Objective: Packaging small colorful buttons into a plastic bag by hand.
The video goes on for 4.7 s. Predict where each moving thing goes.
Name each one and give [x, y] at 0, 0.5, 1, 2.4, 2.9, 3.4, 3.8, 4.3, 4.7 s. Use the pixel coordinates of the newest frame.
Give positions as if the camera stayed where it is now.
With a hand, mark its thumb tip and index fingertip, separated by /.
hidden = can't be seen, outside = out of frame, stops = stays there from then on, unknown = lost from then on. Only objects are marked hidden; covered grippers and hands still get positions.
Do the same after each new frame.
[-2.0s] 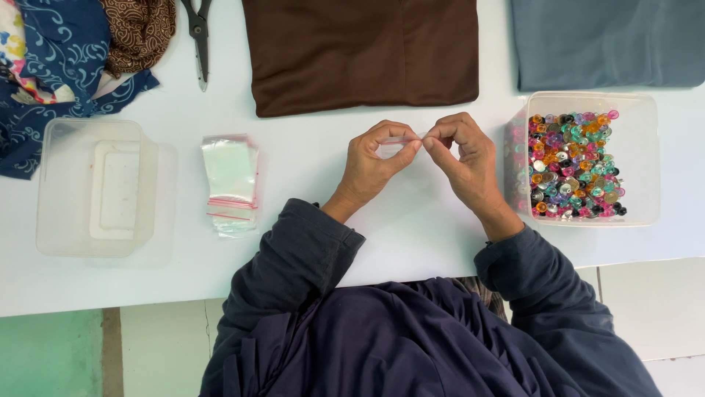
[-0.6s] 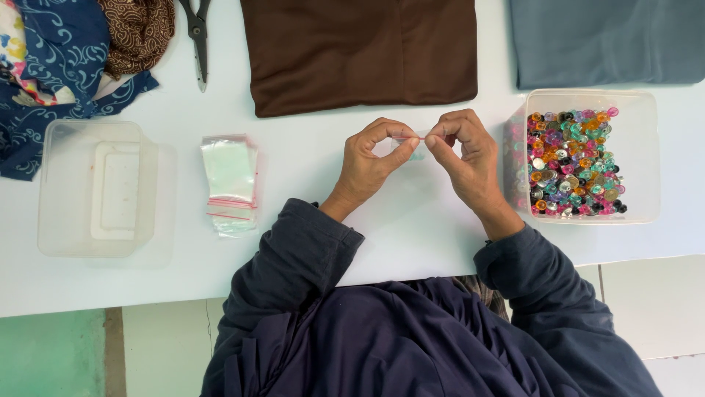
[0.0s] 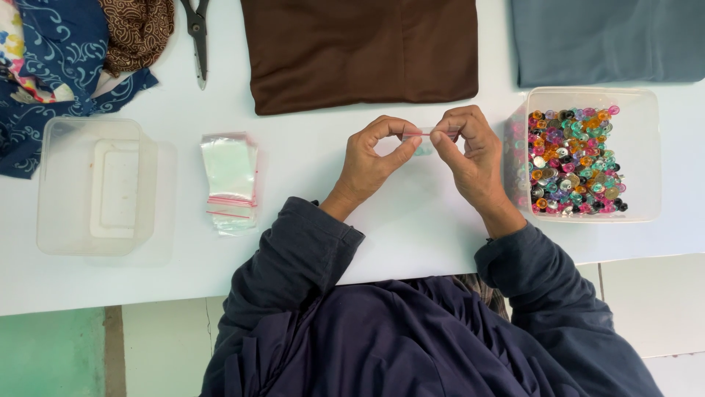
small zip bag with teal buttons: [423, 142] [424, 143] [425, 143] [373, 158] [256, 174] [63, 234] [64, 225] [94, 225] [111, 219]
left hand: [419, 140]/[418, 134] [419, 142]/[417, 137] [419, 143]/[418, 141] [362, 152]/[367, 150] [247, 202]/[238, 179] [68, 268]/[36, 261] [10, 291]/outside [94, 248]/[101, 246] [105, 242]/[117, 240]
right hand: [433, 133]/[435, 134] [427, 140]/[429, 136] [427, 139]/[431, 135] [383, 157]/[384, 148] [255, 159]/[253, 156] [71, 222]/[47, 193] [63, 216]/[34, 208] [101, 225]/[85, 225] [105, 228]/[87, 221]

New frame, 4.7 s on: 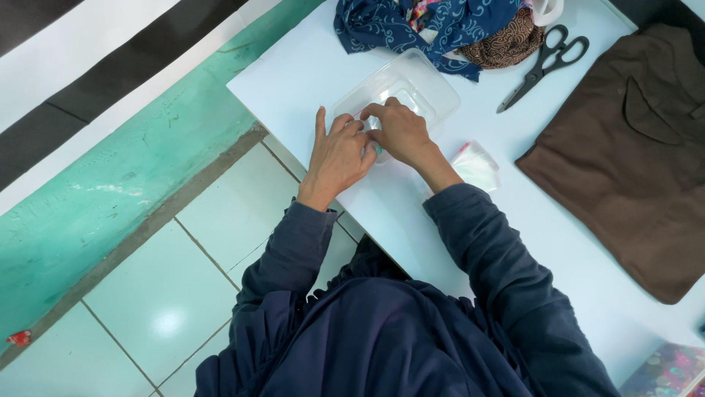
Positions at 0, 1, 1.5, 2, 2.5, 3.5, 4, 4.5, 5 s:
small zip bag with teal buttons: [377, 130] [383, 143] stops
left hand: [372, 144]/[366, 146] [519, 192]/[527, 166] outside outside outside outside outside outside/[696, 395] outside
right hand: [373, 133]/[366, 117] [534, 189]/[549, 164] outside outside outside outside outside outside outside

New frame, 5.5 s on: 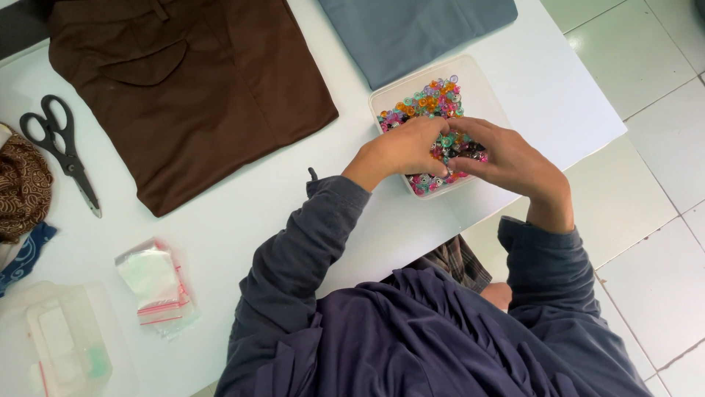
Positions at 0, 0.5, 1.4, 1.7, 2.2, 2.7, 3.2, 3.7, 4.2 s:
left hand: [445, 176]/[444, 133] [413, 150]/[427, 121] [407, 126]/[413, 108] [418, 133]/[428, 115] [439, 133]/[454, 114] [422, 127]/[443, 101] [418, 132]/[435, 108] [424, 140]/[438, 131] [433, 152]/[443, 139]
right hand: [448, 164]/[443, 125] [435, 164]/[433, 105] [434, 137]/[433, 106] [445, 134]/[443, 107] [464, 127]/[453, 108] [477, 125]/[460, 106] [466, 130]/[442, 111] [444, 155]/[445, 144] [442, 144]/[442, 141]

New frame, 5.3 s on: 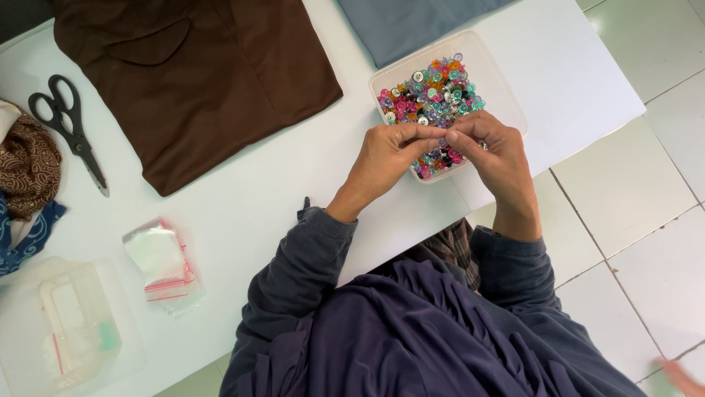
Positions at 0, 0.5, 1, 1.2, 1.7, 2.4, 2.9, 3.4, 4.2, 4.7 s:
translucent purple button: [445, 135] [411, 150] [342, 181] [346, 179] [345, 177] hidden hidden hidden hidden [342, 176]
translucent purple button: hidden hidden hidden hidden hidden hidden hidden [446, 116] [432, 127] [433, 122]
left hand: [438, 141]/[445, 131] [406, 153]/[410, 141] [332, 188]/[336, 182] [332, 185]/[337, 180] [334, 183]/[337, 178] [413, 132]/[422, 127] [432, 134]/[425, 136] [441, 119]/[438, 124] [428, 123]/[434, 133] [426, 130]/[429, 113]
right hand: [447, 132]/[445, 136] [407, 153]/[410, 144] [341, 185]/[341, 180] [344, 184]/[344, 179] [344, 183]/[346, 177] [443, 133]/[441, 122] [442, 136]/[444, 129] [447, 119]/[450, 108] [429, 128]/[431, 113] [434, 119]/[431, 128]

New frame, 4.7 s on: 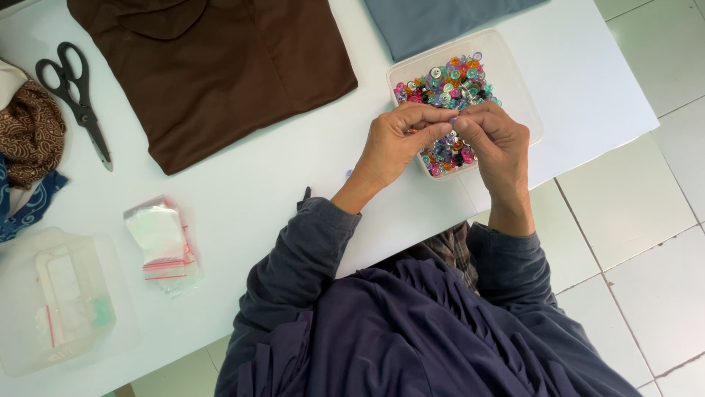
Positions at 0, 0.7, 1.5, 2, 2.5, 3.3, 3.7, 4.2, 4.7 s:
translucent purple button: [454, 119] [442, 127] [392, 145] [357, 171] [362, 170] [359, 164] stops
left hand: [446, 127]/[450, 110] [434, 123]/[443, 125] [386, 145]/[389, 137] [340, 169]/[346, 162] [340, 171]/[347, 162] [445, 119]/[452, 117] [452, 121]/[456, 108] [448, 104]/[459, 101] [468, 102]/[480, 87]
right hand: [456, 117]/[451, 125] [439, 129]/[447, 117] [388, 152]/[394, 140] [361, 175]/[360, 167] [366, 172]/[363, 165] [479, 125]/[472, 119] [466, 125]/[467, 115] [456, 129]/[461, 123] [468, 113]/[473, 99]

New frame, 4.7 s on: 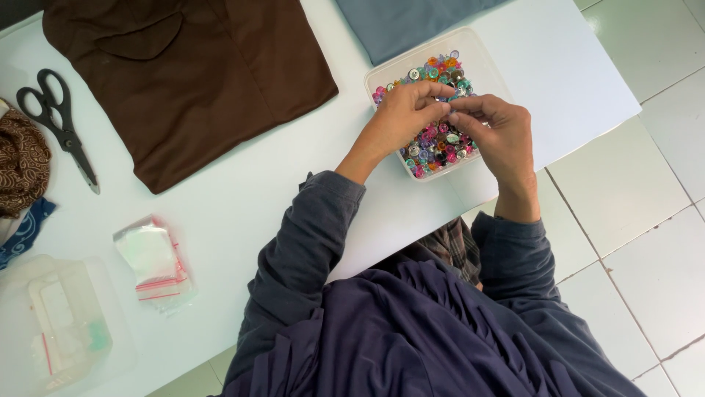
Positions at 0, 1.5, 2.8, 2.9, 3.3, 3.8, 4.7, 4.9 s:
translucent purple button: [449, 111] [430, 134] [340, 185] [339, 187] [346, 185] [344, 185] hidden hidden
left hand: [443, 107]/[454, 91] [427, 133]/[427, 131] [337, 184]/[341, 182] [333, 187]/[336, 186] [324, 183]/[329, 176] [324, 184]/[330, 175] [423, 130]/[423, 132] [421, 126]/[418, 131]
right hand: [444, 118]/[448, 104] [433, 135]/[433, 121] [344, 191]/[338, 179] [345, 191]/[336, 180] [353, 188]/[344, 178] [351, 189]/[343, 181] [428, 147]/[436, 134] [451, 129]/[446, 119]

